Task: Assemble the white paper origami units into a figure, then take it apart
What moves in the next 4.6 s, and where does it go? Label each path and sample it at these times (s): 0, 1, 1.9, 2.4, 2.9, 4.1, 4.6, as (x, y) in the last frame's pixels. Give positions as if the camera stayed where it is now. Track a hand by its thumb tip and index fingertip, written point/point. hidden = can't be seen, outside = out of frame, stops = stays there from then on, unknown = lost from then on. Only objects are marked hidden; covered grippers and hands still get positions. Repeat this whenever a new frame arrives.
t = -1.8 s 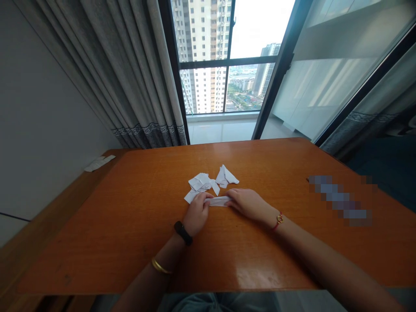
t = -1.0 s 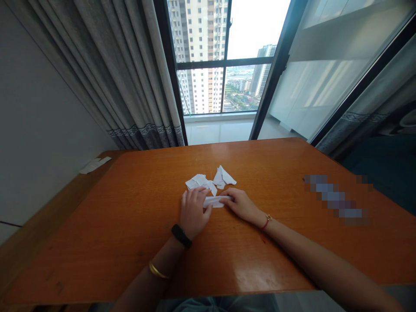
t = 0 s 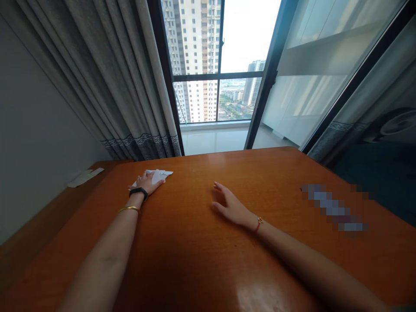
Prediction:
stack of white square origami pieces: (172, 190) (138, 186) stops
left hand: (164, 180)/(155, 172) (205, 216)/(206, 221) stops
right hand: (215, 203)/(215, 182) (231, 207)/(230, 211) (230, 207)/(233, 216) (229, 210)/(234, 218) stops

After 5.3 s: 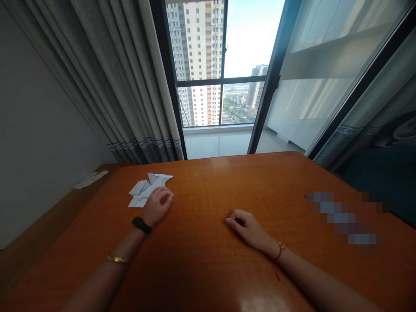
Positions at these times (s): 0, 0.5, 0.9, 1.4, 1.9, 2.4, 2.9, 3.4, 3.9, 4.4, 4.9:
stack of white boat-shaped origami pieces: hidden hidden hidden (237, 234) (215, 234) (217, 235) (218, 238) (222, 236) (248, 175) (246, 169) (249, 172)
stack of white heart-shaped origami pieces: (159, 179) (172, 180) (230, 202) (224, 204) stops
stack of white square origami pieces: (138, 189) (147, 189) (211, 219) (200, 210) stops
left hand: (172, 194)/(172, 196) (172, 185)/(173, 180) (214, 202)/(213, 190) (203, 216)/(205, 206) (204, 219)/(202, 215) (221, 237)/(217, 215) (222, 240)/(221, 225) (219, 235)/(220, 239) (214, 230)/(213, 214) (215, 235)/(217, 223) (210, 231)/(213, 223)
right hand: (229, 219)/(235, 226) (228, 217)/(234, 226) (223, 238)/(223, 207) (243, 237)/(245, 223) (224, 238)/(217, 226) (225, 230)/(224, 226) (223, 236)/(222, 230) (225, 235)/(225, 233) (251, 170)/(252, 172) (248, 166)/(250, 164) (225, 202)/(226, 195)

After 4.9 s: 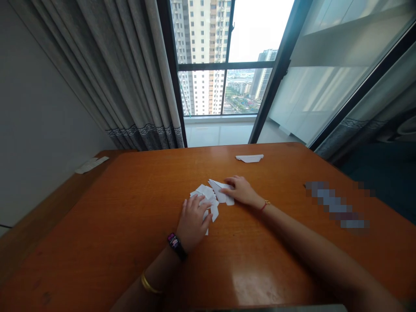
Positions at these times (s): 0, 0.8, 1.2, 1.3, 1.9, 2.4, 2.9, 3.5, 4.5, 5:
stack of white heart-shaped origami pieces: (222, 192) (220, 202) (217, 210) (217, 209) (216, 210) (200, 193) (212, 212) (226, 199) (259, 170) (261, 172)
left hand: (210, 214)/(213, 207) (213, 205)/(212, 206) (207, 202)/(211, 204) (207, 203)/(211, 203) (207, 203)/(219, 212) (201, 199)/(201, 201) (208, 203)/(214, 217) (214, 213)/(211, 200) (206, 206)/(208, 203) (194, 197)/(194, 195)
right hand: (224, 189)/(226, 182) (227, 196)/(229, 188) (219, 207)/(220, 198) (218, 207)/(220, 200) (224, 208)/(218, 210) (234, 200)/(238, 194) (229, 208)/(218, 212) (227, 199)/(229, 202) (264, 168)/(275, 166) (207, 196)/(213, 195)

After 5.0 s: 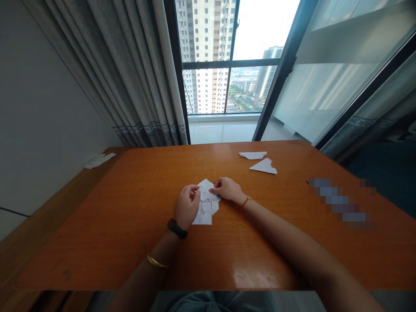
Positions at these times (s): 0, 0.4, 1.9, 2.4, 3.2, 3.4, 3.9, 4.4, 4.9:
stack of white square origami pieces: (205, 190) (205, 187) (189, 182) (197, 182) (184, 181) (200, 183) (200, 185) (199, 189) (213, 193)
left hand: (199, 190)/(199, 189) (202, 188)/(202, 184) (188, 186)/(186, 179) (194, 186)/(198, 183) (184, 184)/(181, 179) (197, 187)/(196, 180) (195, 186)/(194, 180) (198, 192)/(191, 181) (210, 196)/(207, 188)
right hand: (210, 190)/(217, 189) (217, 185)/(220, 188) (215, 169)/(215, 169) (201, 198)/(196, 194) (208, 186)/(210, 187) (207, 189)/(203, 188) (204, 187)/(206, 186) (203, 189)/(206, 191) (214, 191)/(217, 193)

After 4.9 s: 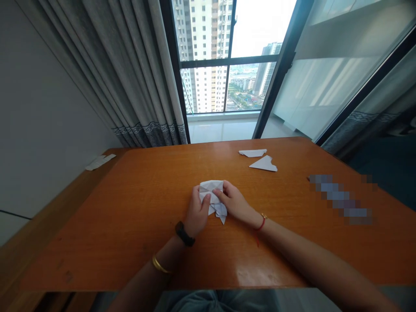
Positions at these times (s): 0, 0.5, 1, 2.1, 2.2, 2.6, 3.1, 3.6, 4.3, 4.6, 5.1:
stack of white square origami pieces: (211, 192) (270, 181) stops
stack of white butterfly-shaped origami pieces: (219, 211) (219, 211) (219, 211) (218, 192) (221, 193) (220, 192) (211, 193) (201, 189) (217, 198) stops
left hand: (210, 194)/(206, 187) (211, 197)/(205, 182) (208, 194)/(208, 187) (215, 197)/(212, 196) (218, 199)/(215, 196) (215, 197)/(209, 189) (214, 195)/(211, 191) (205, 189)/(202, 187) (215, 197)/(218, 194) (219, 199)/(220, 197) (218, 205)/(208, 189)
right hand: (214, 190)/(216, 191) (272, 181)/(279, 185) (277, 167)/(287, 165) (236, 188)/(236, 186) (230, 194)/(230, 192) (234, 188)/(231, 186) (225, 194)/(222, 192) (225, 200)/(227, 193) (222, 200)/(228, 205) (220, 202)/(228, 207) (222, 205)/(219, 204)

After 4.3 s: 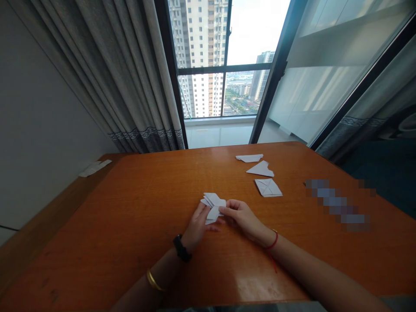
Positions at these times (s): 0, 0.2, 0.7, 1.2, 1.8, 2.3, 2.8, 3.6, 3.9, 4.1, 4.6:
stack of white butterfly-shaped origami pieces: (214, 207) (214, 208) (213, 210) (214, 208) (215, 207) (217, 211) (216, 212) (286, 214) stops
left hand: (212, 205)/(216, 202) (217, 208)/(217, 205) (215, 213)/(206, 196) (215, 212)/(211, 201) (213, 212)/(207, 197) (214, 214)/(213, 213) (214, 216)/(214, 219) (215, 214)/(214, 205) (216, 214)/(214, 204) (222, 222)/(220, 217) (222, 237)/(216, 242)
right hand: (219, 208)/(225, 213) (217, 211)/(225, 215) (219, 213)/(217, 212) (221, 209)/(219, 211) (219, 211)/(220, 214) (218, 212)/(218, 212) (218, 213)/(217, 214) (285, 210)/(286, 202) (284, 196)/(288, 186) (241, 209)/(244, 211) (217, 235)/(226, 237)

